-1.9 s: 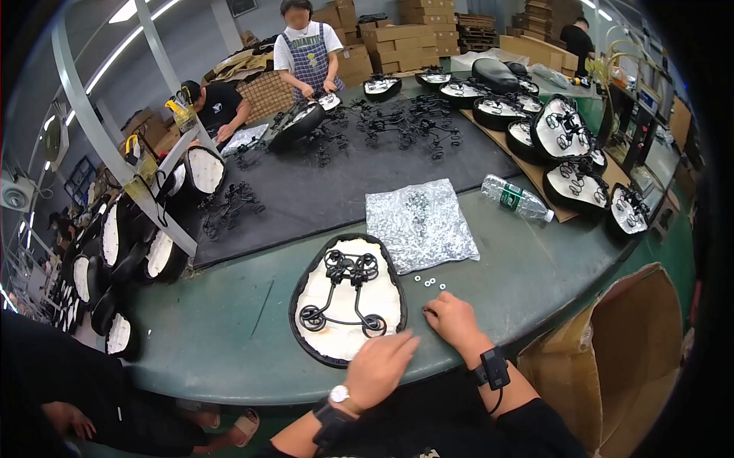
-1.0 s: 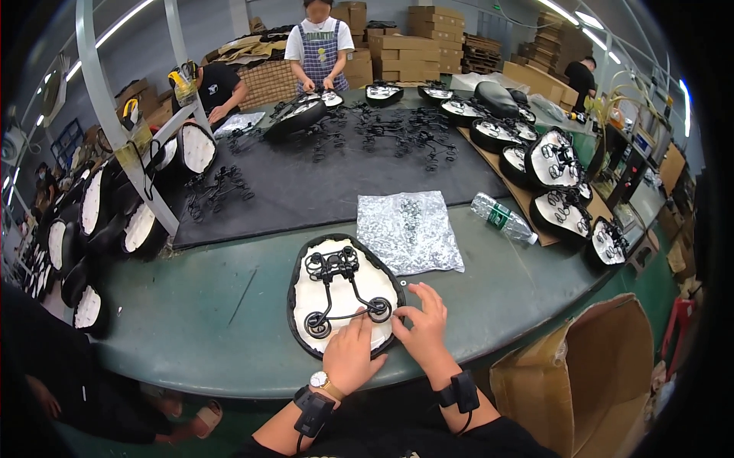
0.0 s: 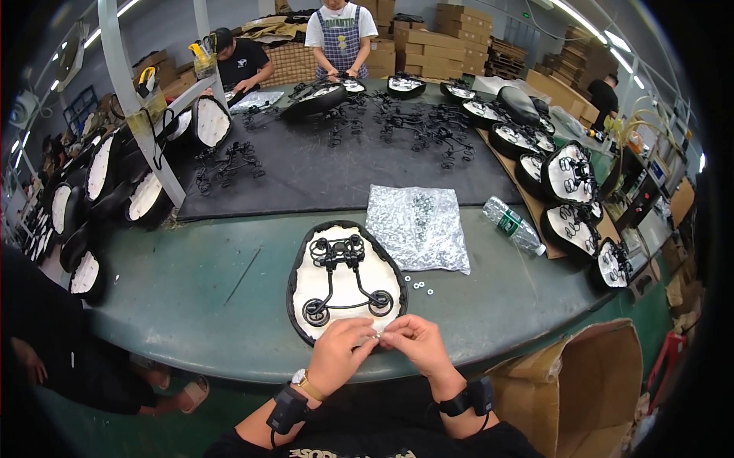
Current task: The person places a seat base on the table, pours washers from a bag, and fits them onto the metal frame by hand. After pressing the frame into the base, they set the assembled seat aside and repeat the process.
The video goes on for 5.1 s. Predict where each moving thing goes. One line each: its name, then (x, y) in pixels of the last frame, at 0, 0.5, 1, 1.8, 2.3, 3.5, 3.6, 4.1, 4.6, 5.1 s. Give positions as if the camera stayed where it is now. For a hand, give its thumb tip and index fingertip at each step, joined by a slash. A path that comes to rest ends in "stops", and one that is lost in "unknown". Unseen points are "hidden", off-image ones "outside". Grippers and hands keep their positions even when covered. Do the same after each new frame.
left hand: (374, 343)/(375, 336) (374, 310)/(369, 303) (382, 303)/(369, 300) (376, 309)/(370, 298) (372, 350)/(364, 319) (383, 345)/(369, 310) stops
right hand: (384, 334)/(388, 330) (375, 309)/(376, 294) (389, 314)/(385, 294) (394, 308)/(388, 294) (385, 318)/(372, 304) (389, 322)/(374, 309) (389, 322)/(373, 307) (389, 324)/(377, 307) (387, 320)/(377, 305) (388, 319)/(380, 313)

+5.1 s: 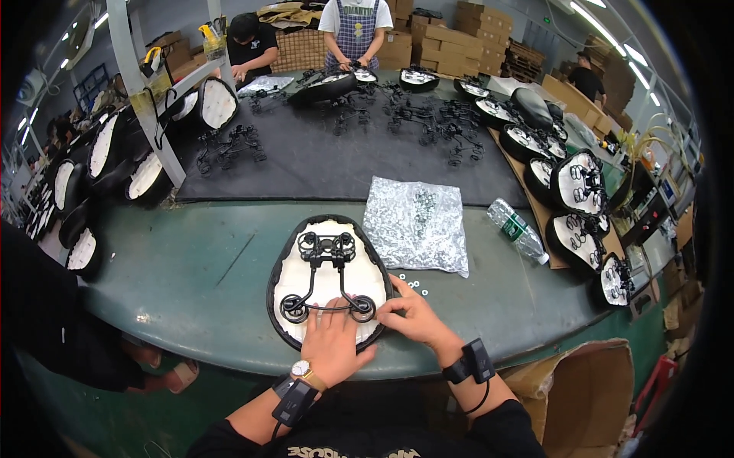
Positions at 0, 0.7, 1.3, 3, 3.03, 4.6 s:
small silver washer: (416, 283) (368, 321) (315, 357) hidden hidden hidden
left hand: (370, 343)/(358, 310) (376, 346)/(363, 304) (312, 360)/(313, 352) (307, 307)/(303, 302) stops
right hand: (380, 318)/(373, 310) (409, 290)/(412, 284) (319, 349)/(324, 359) (317, 317)/(316, 311) (317, 317)/(316, 311) (318, 317)/(311, 298)

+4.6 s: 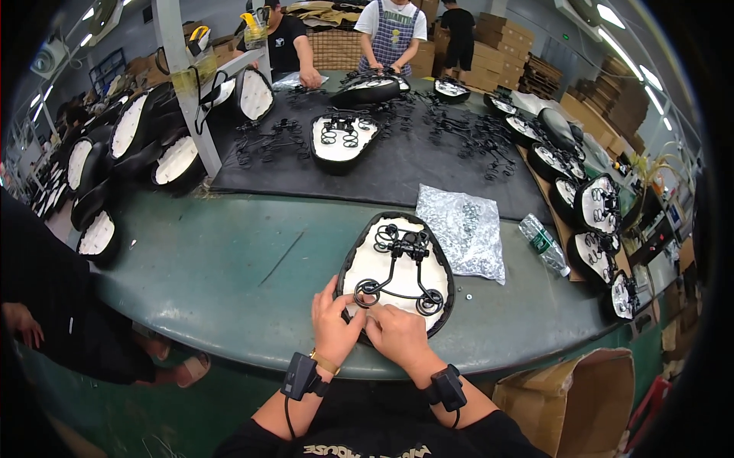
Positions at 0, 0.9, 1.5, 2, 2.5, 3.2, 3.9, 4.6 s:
left hand: (362, 309)/(357, 299) (383, 348)/(360, 301) (384, 350)/(358, 301) (392, 349)/(358, 300) (383, 350)/(362, 300) (386, 350)/(363, 306) (383, 348)/(363, 298) (380, 352)/(359, 303)

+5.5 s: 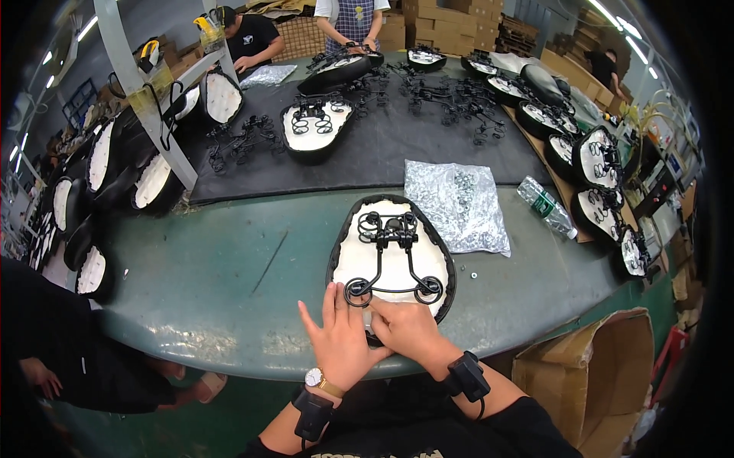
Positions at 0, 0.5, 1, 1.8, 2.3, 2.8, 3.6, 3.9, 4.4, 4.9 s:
bicycle seat with white base and black spring frame: (391, 262) (388, 266) (392, 260) (475, 267) (594, 276) (601, 269) stops
bicycle seat with white base and black spring frame: (315, 127) (315, 127) (315, 127) (315, 127) (315, 127) (315, 127) (327, 170) (343, 340) (390, 306) (364, 272)
left hand: (389, 345)/(357, 298) (390, 347)/(353, 298) (355, 337)/(339, 308) (384, 292)/(385, 265) (408, 312)/(414, 302) (353, 238)/(350, 222) (266, 210)/(271, 206) (297, 275)/(296, 274) (361, 346)/(363, 340) (370, 353)/(372, 334)
right hand: (375, 314)/(367, 301) (378, 312)/(367, 294) (363, 322)/(356, 309) (481, 329)/(484, 297) (586, 294)/(589, 307) (574, 291)/(578, 289) (488, 251)/(483, 242) (419, 310)/(410, 293) (451, 275)/(456, 265) (451, 289)/(454, 288)

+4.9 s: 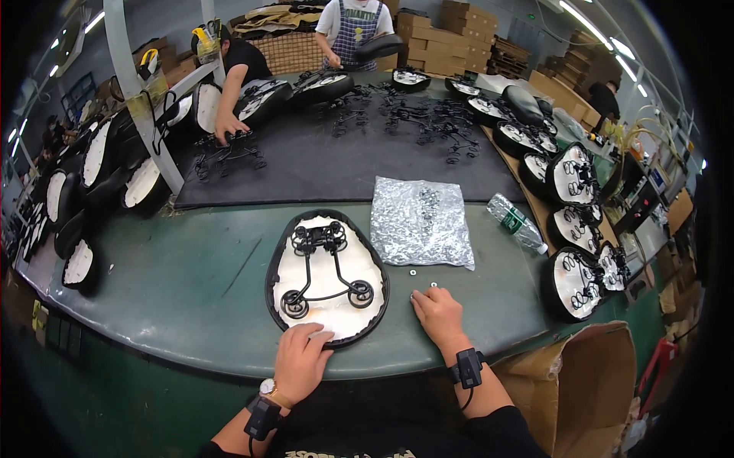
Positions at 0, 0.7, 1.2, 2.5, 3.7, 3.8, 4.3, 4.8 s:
left hand: (330, 355)/(331, 336) (368, 344)/(357, 296) (374, 337)/(361, 298) (372, 332)/(366, 298) (368, 334)/(363, 297) stops
right hand: (414, 300)/(417, 300) (371, 304)/(373, 294) (368, 303)/(373, 297) (363, 327)/(364, 298) (365, 328)/(368, 302) (361, 325)/(366, 296) (363, 325)/(367, 301) (414, 298)/(417, 282)

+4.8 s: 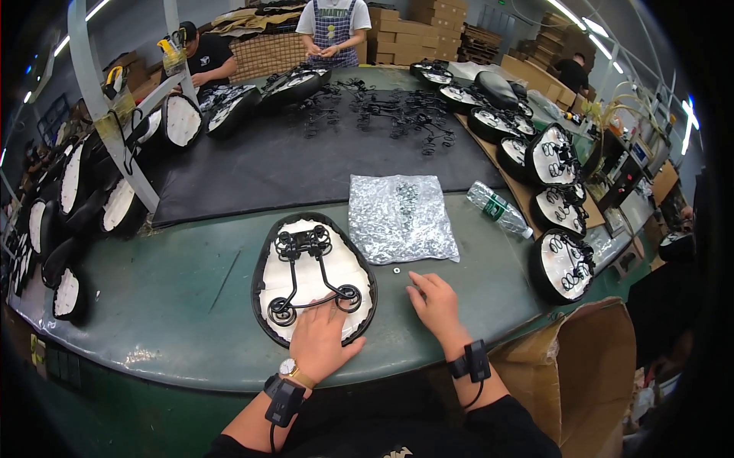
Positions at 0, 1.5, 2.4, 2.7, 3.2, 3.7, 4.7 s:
bicycle seat with white base and black spring frame: (313, 281) (315, 275) (330, 269) (333, 266) (312, 276) (321, 270) (313, 273)
left hand: (359, 338)/(346, 300) (291, 321)/(286, 315) (291, 304)/(290, 295) (287, 301)/(283, 297) (282, 336)/(277, 304) (307, 340)/(285, 311) (325, 346)/(291, 308)
right hand: (402, 295)/(404, 279) (306, 316)/(307, 314) (302, 317)/(306, 313) (303, 312)/(307, 308) (296, 318)/(303, 319) (306, 319)/(311, 317) (308, 323)/(312, 322)

